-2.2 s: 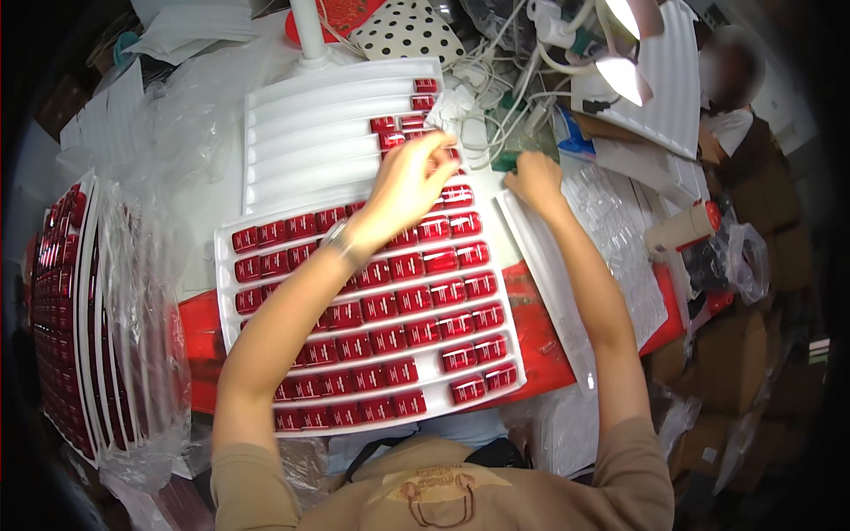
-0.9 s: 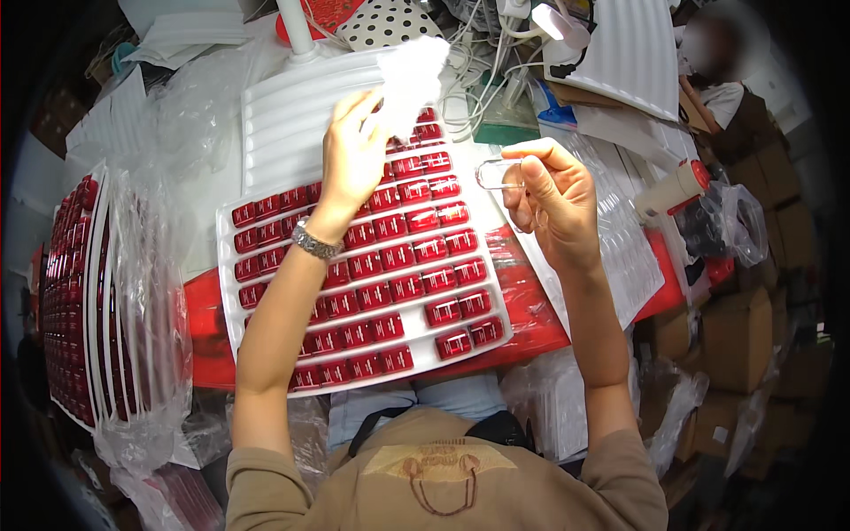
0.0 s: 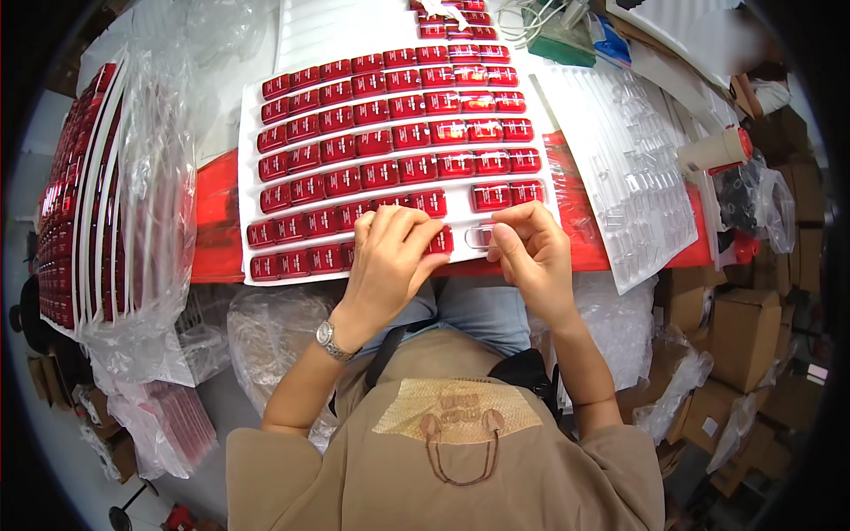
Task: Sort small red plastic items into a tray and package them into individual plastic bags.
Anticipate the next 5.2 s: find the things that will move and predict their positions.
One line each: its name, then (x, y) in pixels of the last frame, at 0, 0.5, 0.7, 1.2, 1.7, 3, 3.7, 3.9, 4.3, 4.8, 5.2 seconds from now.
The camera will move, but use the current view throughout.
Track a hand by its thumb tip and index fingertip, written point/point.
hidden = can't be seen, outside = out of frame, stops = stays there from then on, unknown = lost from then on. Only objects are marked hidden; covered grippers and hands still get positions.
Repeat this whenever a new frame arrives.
small red jar: (438, 240) (458, 237) stops
small red jar: (428, 203) (428, 203) (428, 203) (449, 209) (454, 198) stops
small red jar: (397, 247) (397, 247) (397, 247) (397, 247) (397, 247) (415, 259) (428, 243) stops
small red jar: (392, 204) (392, 204) (393, 205) (394, 207) (396, 208) (422, 204) stops
small red jar: (349, 255) (349, 255) (349, 255) (349, 255) (349, 255) hidden (366, 252) (365, 247) (389, 218) (387, 248) (387, 248)
small red jar: (355, 215) (355, 215) (355, 215) (355, 215) (355, 215) (355, 215) (355, 215) (355, 215) (355, 215) (361, 214) (388, 216)
clear plastic insert: hidden hidden hidden hidden hidden hidden (646, 181) (588, 154) (385, 207) hidden hidden
clear plastic insert: hidden hidden hidden hidden hidden hidden hidden hidden hidden (464, 172) (412, 197)
left hand: (444, 255)/(441, 229) (463, 256)/(462, 226) (442, 222)/(433, 181) (463, 225)/(442, 195) (387, 227)/(381, 193) (411, 281)/(402, 242) (371, 267)/(364, 231) (365, 264)/(357, 230) (405, 237)/(384, 203) (368, 234)/(360, 204) (388, 236)/(384, 204)
right hand: (497, 230)/(496, 224) (586, 180)/(571, 182) (624, 172)/(615, 154) (455, 230)/(448, 163) (601, 145)/(598, 136) (466, 246)/(468, 241) (637, 176)/(644, 163) (600, 137)/(600, 119) (387, 211)/(398, 197) (473, 168)/(470, 150) (413, 194)/(427, 188)

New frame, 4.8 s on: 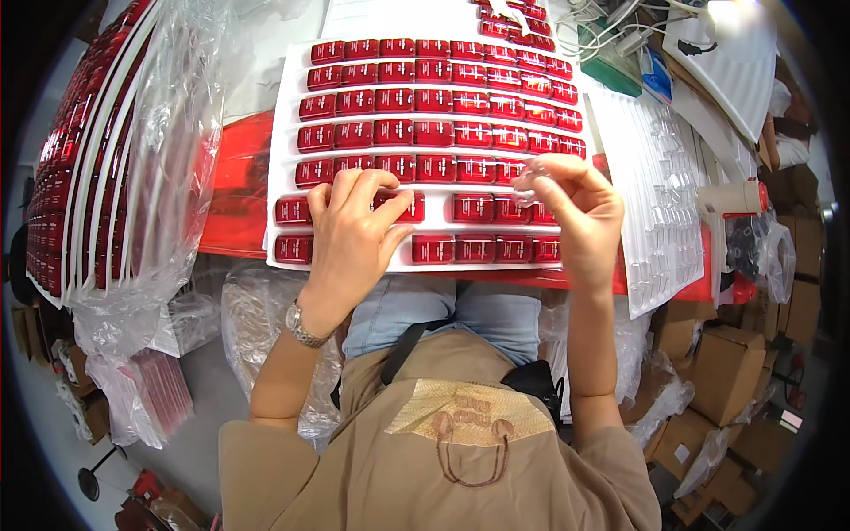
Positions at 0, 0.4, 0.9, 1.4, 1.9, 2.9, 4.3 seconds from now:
small red jar: (405, 206) (440, 214) (438, 204) stops
small red jar: (364, 251) (364, 251) (364, 251) (364, 251) (364, 251) (389, 248) (392, 249)
small red jar: hidden hidden hidden (394, 233) (392, 206) stops
small red jar: (329, 207) (329, 207) (329, 207) (329, 207) (329, 207) (329, 207) (427, 210)
clear plastic insert: (527, 185) (473, 200) hidden hidden hidden hidden hidden
clear plastic insert: hidden hidden (648, 270) (505, 246) hidden hidden hidden
clear plastic insert: hidden hidden hidden hidden hidden (655, 211) (456, 186)
left hand: (409, 229)/(406, 196) (434, 235)/(436, 201) (418, 220)/(427, 186) (400, 252)/(386, 216) (385, 223)/(385, 191) (393, 270)/(389, 227) (422, 232)/(427, 172)
right hand: (537, 182)/(536, 163) (474, 197)/(491, 194) (631, 285)/(647, 267) (528, 242)/(523, 224) (650, 235)/(656, 230) (651, 220)/(659, 207) (471, 191)/(468, 175)

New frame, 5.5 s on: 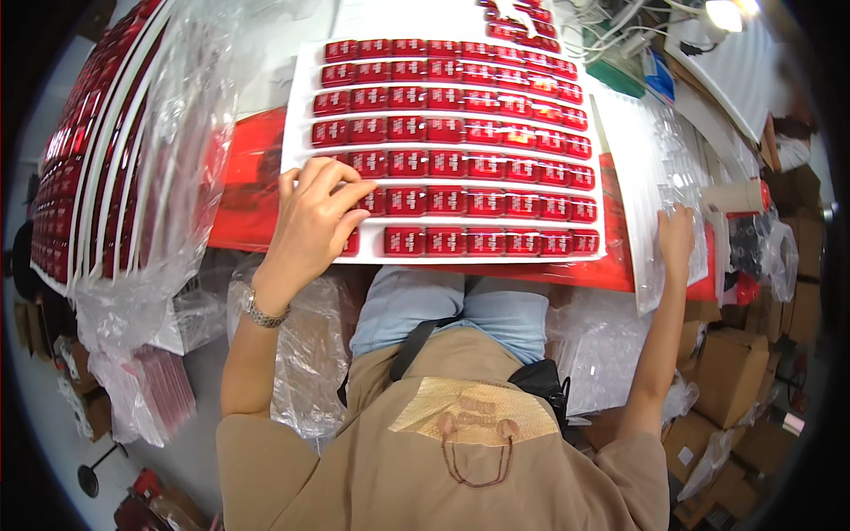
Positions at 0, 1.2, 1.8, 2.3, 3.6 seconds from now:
small red jar: (347, 242) (364, 242) stops
small red jar: hidden hidden (382, 250) (332, 238) (337, 237)
small red jar: (307, 201) (307, 201) (307, 201) (307, 201) (317, 171)
clear plastic insert: hidden (673, 173) (405, 229) hidden hidden
left hand: (361, 216)/(369, 187) (361, 260)/(364, 228) (391, 269)/(369, 225) (334, 254)/(336, 221) (326, 187)/(304, 160)
right hand: (665, 215)/(676, 208) (666, 179)/(669, 171) (409, 230)/(429, 218) (673, 197)/(682, 190) (395, 249)/(386, 226)

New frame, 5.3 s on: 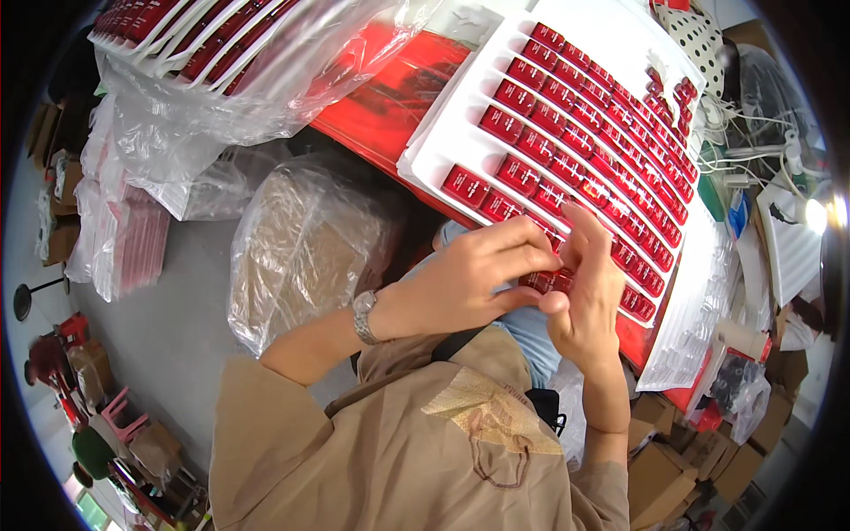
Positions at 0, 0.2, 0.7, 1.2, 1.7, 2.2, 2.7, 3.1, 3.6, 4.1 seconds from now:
plastic-wrapped cardboard box: (308, 250) (308, 250) (289, 264) (273, 304) (275, 306) (288, 297) (291, 302) (288, 304) (297, 301) (304, 259)
small red jar: (551, 269) (486, 150) stops
left hand: (535, 300)/(556, 265) (476, 161)/(488, 132) (370, 185)/(370, 186) (346, 264)/(336, 269) (327, 280)/(325, 280) (323, 290)/(322, 285) (330, 296)/(330, 293) (333, 295)/(329, 287) (253, 365)/(247, 384) (284, 320)/(260, 344)
right hand: (550, 284)/(575, 218) (641, 255)/(632, 200) (487, 326)/(478, 305) (487, 269)/(481, 272) (442, 222)/(449, 229) (432, 196)/(442, 185) (432, 174)/(447, 179) (390, 202)/(393, 212) (426, 220)/(434, 240) (388, 288)/(415, 308)

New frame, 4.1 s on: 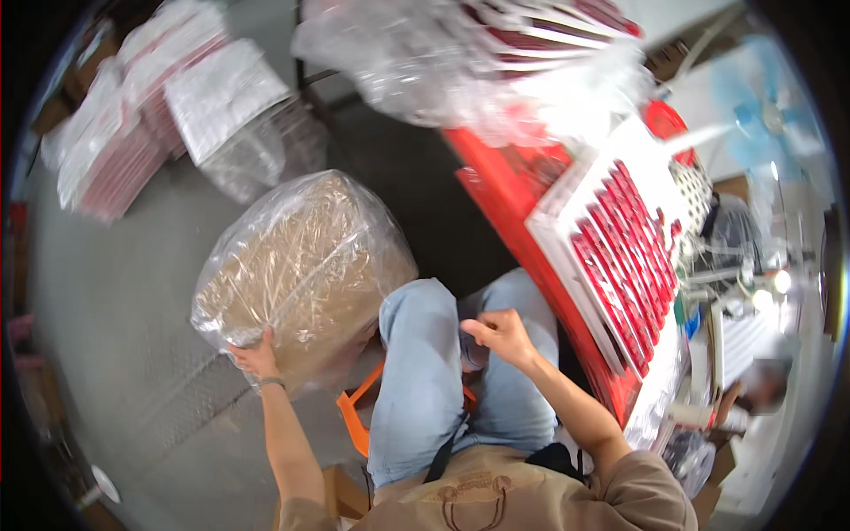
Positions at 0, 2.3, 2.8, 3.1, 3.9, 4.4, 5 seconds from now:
plastic-wrapped cardboard box: (303, 276) (449, 285) stops
white tray of red jars: hidden (614, 82) (636, 251) (626, 256) (636, 262) stops
orange plastic stool: (364, 405) (364, 405) (364, 405) (388, 395) (429, 377) (496, 364) hidden
left hand: (267, 329)/(227, 345) outside (622, 140)/(617, 134) (609, 140)/(599, 129) (475, 395)/(469, 389) (534, 374)/(526, 369) (664, 231)/(659, 221)
right hand: (467, 319)/(479, 344) (752, 207)/(743, 206) (663, 362)/(666, 356) (652, 361)/(651, 360) (672, 382)/(661, 371) (668, 369)/(662, 368) (675, 399)/(676, 397)

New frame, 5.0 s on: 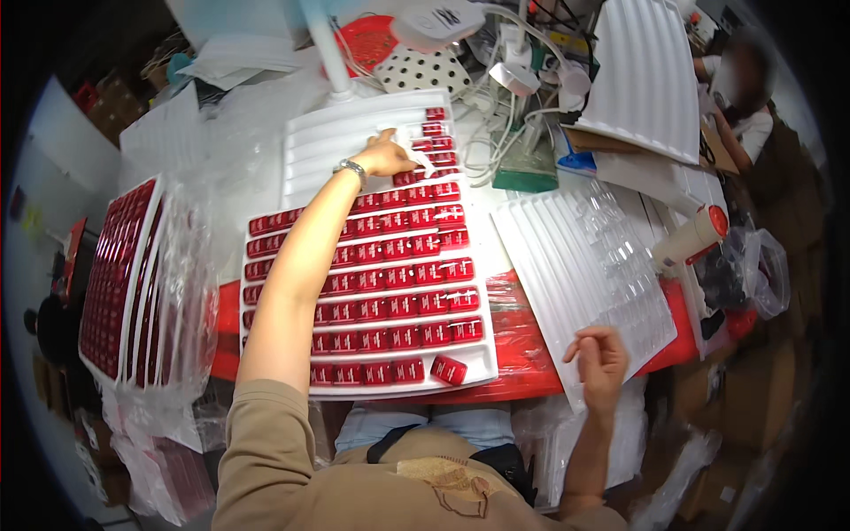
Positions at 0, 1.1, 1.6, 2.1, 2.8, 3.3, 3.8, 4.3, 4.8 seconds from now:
white wiping cloth: (409, 149) (469, 135) (469, 135) (469, 135) (469, 135) (469, 135) (469, 135) (469, 135) hidden
small red jar: (454, 239) (442, 210) (444, 222) (447, 234) stops
small red jar: hidden hidden (473, 292) (457, 276) stops
clear plastic insert: hidden (527, 236) (517, 204) (515, 325) (398, 301) (363, 309) (379, 307) (462, 282) hidden
left hand: (408, 163)/(401, 157) (440, 217)/(432, 204) (483, 257)/(475, 219) (518, 302)/(529, 323) (401, 267)/(414, 286) (363, 277)/(378, 295) (375, 294)/(398, 288) (456, 284)/(462, 267) (358, 449)/(356, 442)
right hand: (583, 339)/(579, 337) (516, 230)/(519, 225) (522, 196)/(521, 188) (554, 394)/(565, 330) (493, 435)/(502, 417) (473, 426)/(484, 406) (486, 444)/(490, 416) (472, 296)/(469, 277) (556, 348)/(545, 380)

